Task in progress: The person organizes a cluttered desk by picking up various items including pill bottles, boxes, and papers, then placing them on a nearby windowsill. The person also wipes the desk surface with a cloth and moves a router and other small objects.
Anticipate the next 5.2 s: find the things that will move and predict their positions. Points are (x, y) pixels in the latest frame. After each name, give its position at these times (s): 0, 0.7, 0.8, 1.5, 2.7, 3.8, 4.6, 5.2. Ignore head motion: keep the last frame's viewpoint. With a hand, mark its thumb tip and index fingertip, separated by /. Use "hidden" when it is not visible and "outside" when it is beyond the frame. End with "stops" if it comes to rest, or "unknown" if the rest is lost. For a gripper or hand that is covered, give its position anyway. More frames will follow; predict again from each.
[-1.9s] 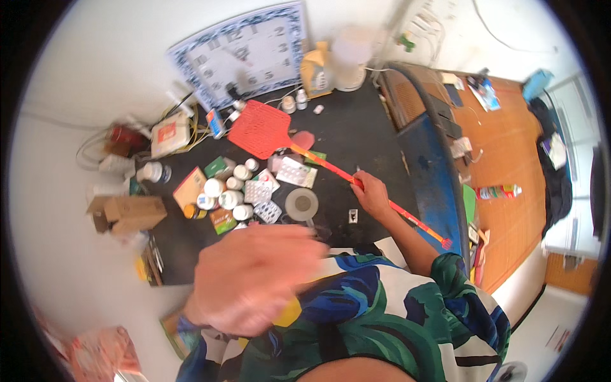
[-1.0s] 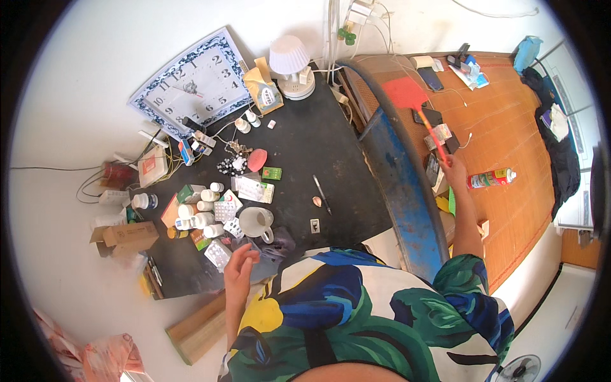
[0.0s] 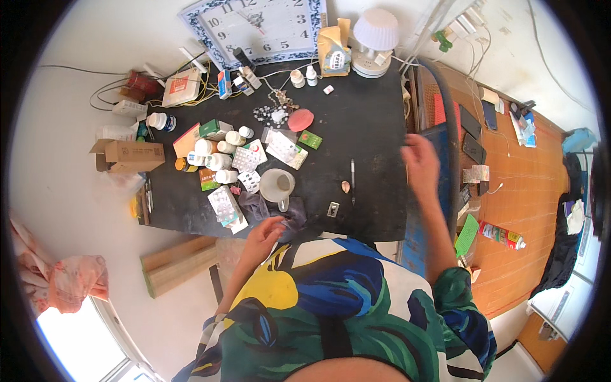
left hand: (278, 232)/(282, 220) (252, 238)/(255, 227) (250, 237)/(252, 226) (256, 231)/(258, 221) (279, 204)/(290, 204) (222, 220)/(219, 221) (233, 204)/(230, 197) (231, 210)/(228, 201)
right hand: (406, 150)/(411, 137) (296, 165)/(290, 142) (297, 166)/(291, 143) (301, 170)/(304, 148) (280, 213)/(282, 205) (294, 202)/(298, 201) (239, 208)/(241, 195) (231, 210)/(240, 195)

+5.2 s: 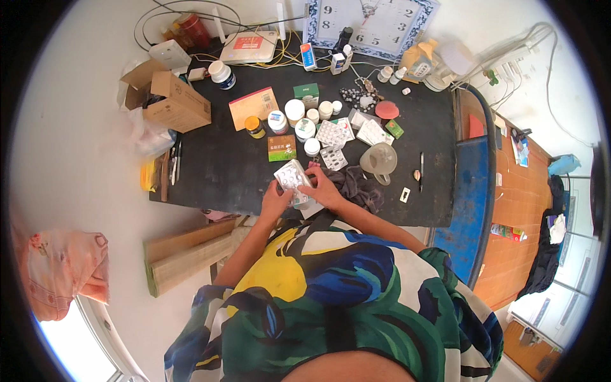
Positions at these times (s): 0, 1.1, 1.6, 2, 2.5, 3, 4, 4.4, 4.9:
stack of blister packs and paper: (294, 180) (519, 180) (485, 238) (456, 270) (453, 266) (480, 183) hidden hidden hidden
left hand: (290, 191)/(282, 182) (359, 183)/(351, 165) (365, 185)/(357, 172) (375, 187)/(369, 177) (375, 190)/(370, 180) (381, 197)/(377, 186) (315, 196)/(312, 188) (281, 189)/(277, 180) (274, 132)/(266, 113)
right hand: (299, 189)/(306, 175) (523, 185)/(522, 182) (488, 239)/(488, 236) (461, 270)/(459, 267) (462, 268)/(459, 265) (487, 188)/(483, 183) (450, 107)/(459, 87) (307, 159)/(314, 130) (306, 155)/(311, 125)

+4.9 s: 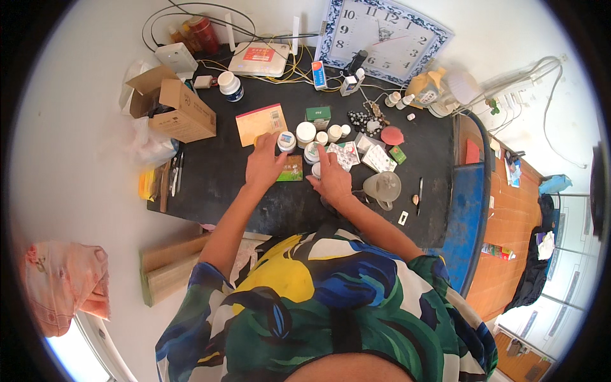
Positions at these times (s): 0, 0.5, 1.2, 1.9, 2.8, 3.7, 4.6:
white bottle with red label and blue lid sticker: (286, 141) (293, 144) (291, 145) (355, 152) (437, 201) (508, 242) (460, 218)
white bottle with green label: (313, 152) (312, 150) (305, 148) (537, 203) (458, 245) hidden hidden
small white bottle with dark red label: (317, 170) hidden hidden (523, 216) (447, 252) hidden hidden
left hand: (284, 153)/(277, 133) (296, 151)/(290, 137) (293, 152)/(290, 138) (348, 159)/(347, 138) (441, 206)/(443, 192) (518, 251)/(532, 241) (425, 235)/(428, 218)
right hand: (313, 177)/(320, 147) (314, 162)/(321, 140) (306, 159)/(311, 143) (527, 215)/(541, 211) (454, 246)/(460, 247) (506, 246)/(520, 231) (463, 217)/(467, 216)

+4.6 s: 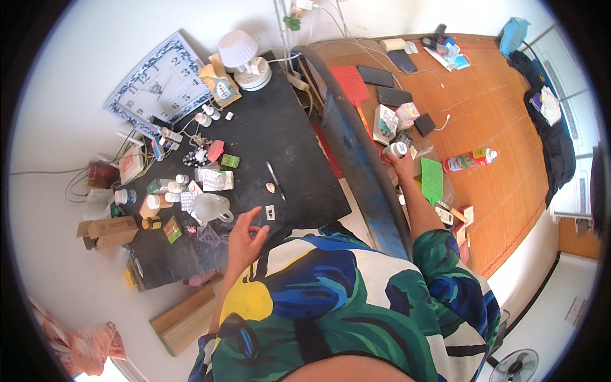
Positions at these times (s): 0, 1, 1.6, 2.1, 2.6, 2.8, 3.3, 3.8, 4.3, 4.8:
green and white medicine box: (158, 187) (158, 187) (165, 180) (166, 161) (202, 148) (273, 84) (389, 91) (378, 106) hidden hidden
left hand: (265, 229)/(258, 210) (196, 252)/(190, 241) (180, 276)/(174, 268) (184, 257)/(178, 247) (190, 248)/(185, 238) (200, 250)/(196, 241) (215, 258)/(211, 250) (221, 275)/(218, 269) (219, 265)/(215, 259) (211, 271)/(208, 266)
right hand: (386, 153)/(397, 146) (256, 99)/(269, 66) (173, 182)/(168, 168) (173, 161)/(175, 145) (214, 149)/(215, 131) (290, 89)/(299, 70) (390, 92)/(401, 90) (379, 106)/(394, 103) (390, 95)/(400, 85) (187, 147)/(181, 127)

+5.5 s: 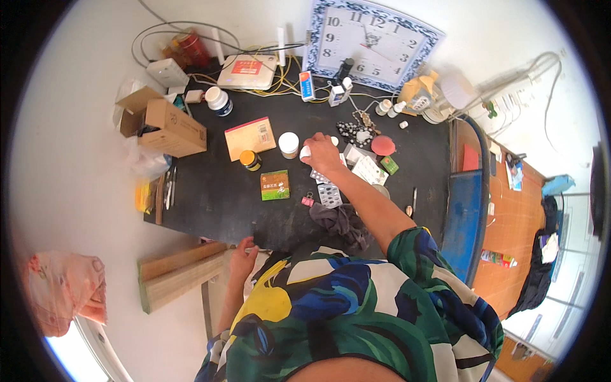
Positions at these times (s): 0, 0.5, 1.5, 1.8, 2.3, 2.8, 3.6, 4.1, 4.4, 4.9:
small white pill bottle: (306, 153) (322, 152) (267, 219) (251, 276) (218, 330) (130, 372) (108, 355) hidden hidden hidden
cream-capped pill bottle: hidden hidden hidden hidden (218, 305) (119, 351) (102, 353) stops
large white-capped bottle with orange label: (289, 145) (289, 145) (289, 145) (289, 145) (289, 145) (289, 145) (289, 145) (289, 145) (291, 142) (240, 253)
left hand: (256, 248)/(251, 239) (271, 241)/(265, 230) (278, 230)/(262, 208) (267, 275)/(249, 264) (231, 320)/(217, 315) (135, 360)/(129, 359) (111, 343)/(108, 346) (161, 341)/(156, 344) (210, 305)/(201, 297) (245, 266)/(224, 241)
right hand: (305, 160)/(306, 147) (320, 158)/(322, 145) (272, 227)/(269, 211) (261, 278)/(252, 264) (225, 312)/(210, 304) (123, 353)/(112, 346) (128, 353)/(109, 348) (275, 212)/(285, 185) (289, 143)/(300, 115) (240, 265)/(234, 237)

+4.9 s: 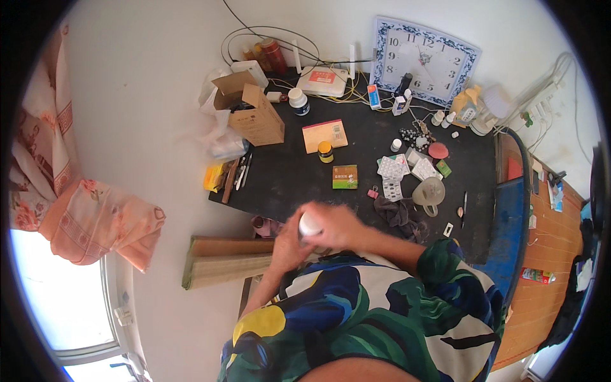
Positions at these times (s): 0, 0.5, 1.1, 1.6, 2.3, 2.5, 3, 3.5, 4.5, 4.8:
large white-capped bottle with orange label: (310, 225) (292, 248) (256, 262) (148, 338) (125, 322) stops
small dark bottle with white cap: (396, 145) hidden hidden (143, 306) (123, 299) stops
small flat dark gray block: (125, 296) (125, 296) (125, 296) (125, 296) (125, 293) (125, 292) (126, 290) (128, 273) (128, 222) (128, 215)
left hand: (311, 241)/(296, 214) (306, 257)/(289, 239) (265, 275)/(247, 259) (152, 335)/(146, 335) (127, 321)/(124, 325) stops
right hand: (310, 233)/(309, 206) (390, 147)/(393, 137) (288, 260)/(285, 249) (151, 304)/(147, 292) (130, 298)/(126, 289) (131, 299)/(125, 289) (130, 289)/(124, 282) (131, 274)/(127, 265) (133, 240)/(131, 233) (135, 241)/(131, 231)

